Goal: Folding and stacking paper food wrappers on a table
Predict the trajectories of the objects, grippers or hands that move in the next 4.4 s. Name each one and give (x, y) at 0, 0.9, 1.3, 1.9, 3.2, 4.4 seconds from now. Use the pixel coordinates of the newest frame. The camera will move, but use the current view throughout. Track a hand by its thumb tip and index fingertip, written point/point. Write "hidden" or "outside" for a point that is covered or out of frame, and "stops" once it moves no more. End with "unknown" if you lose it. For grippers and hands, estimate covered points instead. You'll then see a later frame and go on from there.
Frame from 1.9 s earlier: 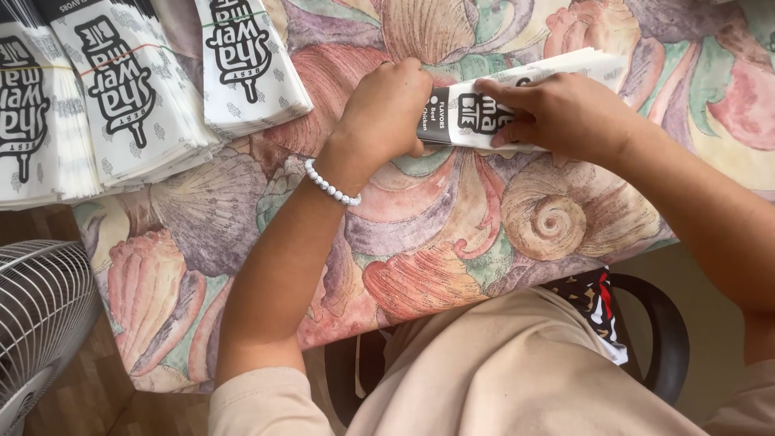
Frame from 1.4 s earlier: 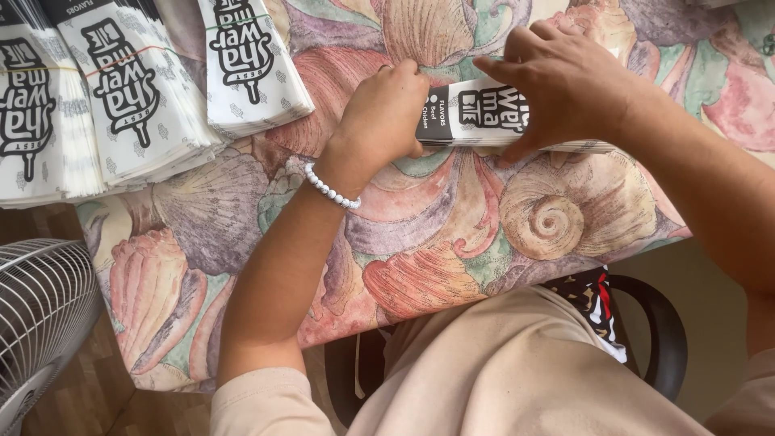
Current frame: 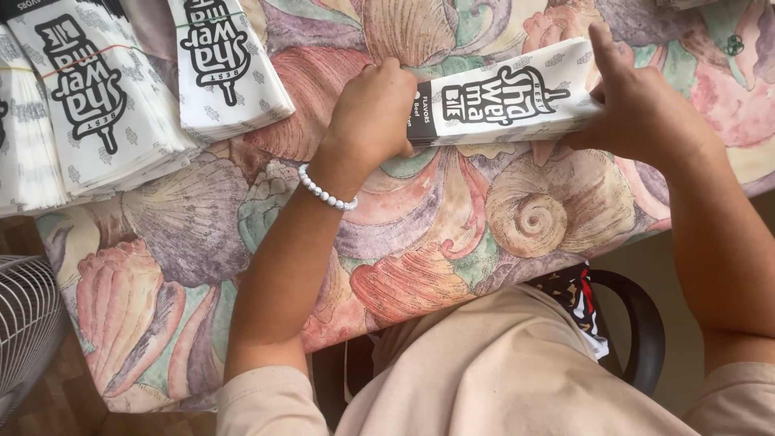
left hand: (407, 157)/(402, 102) (432, 151)/(422, 64) (457, 129)/(450, 82) (386, 107)/(385, 111) (432, 117)/(436, 117) (448, 140)/(436, 116)
right hand: (569, 148)/(595, 23) (474, 137)/(445, 94) (471, 139)/(444, 91) (468, 148)/(446, 86) (470, 149)/(447, 82) (510, 160)/(497, 97)

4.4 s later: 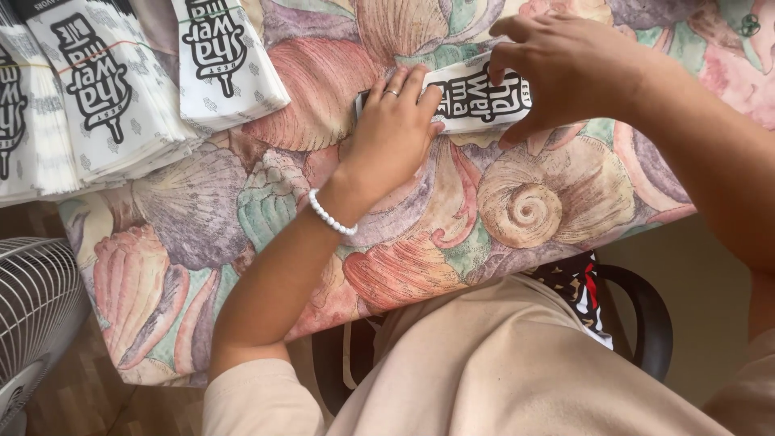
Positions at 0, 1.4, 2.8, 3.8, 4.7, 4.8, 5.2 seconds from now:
left hand: (442, 126)/(430, 102) (403, 145)/(396, 86) (450, 120)/(441, 69) (447, 121)/(448, 71) (442, 133)/(430, 108) (443, 133)/(429, 108) (434, 131)/(433, 65)
right hand: (505, 145)/(492, 81) (546, 145)/(509, 13) (458, 135)/(440, 65) (526, 142)/(516, 56) (506, 135)/(466, 40) (508, 136)/(472, 39) (542, 148)/(513, 3)

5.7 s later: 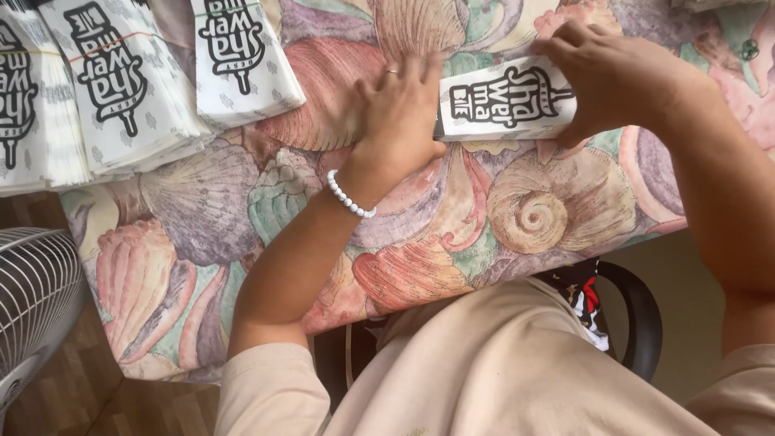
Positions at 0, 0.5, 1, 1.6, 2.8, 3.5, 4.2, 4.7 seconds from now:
stack of black-and-white printed paper wrappers: (496, 102) (493, 99) (494, 99) (493, 103) (492, 104) (498, 108) outside (374, 20)
left hand: (444, 153)/(436, 50) (419, 145)/(416, 92) (424, 153)/(412, 96) (423, 150)/(411, 93) (458, 132)/(441, 70) (444, 151)/(437, 72) (445, 42)/outside (453, 56)/outside
right hand: (556, 155)/(534, 36) (563, 147)/(599, 19) (578, 157)/(595, 15) (505, 139)/(491, 61) (544, 141)/(533, 56) (489, 96)/(467, 63) (485, 38)/(485, 67) (440, 86)/(463, 99)

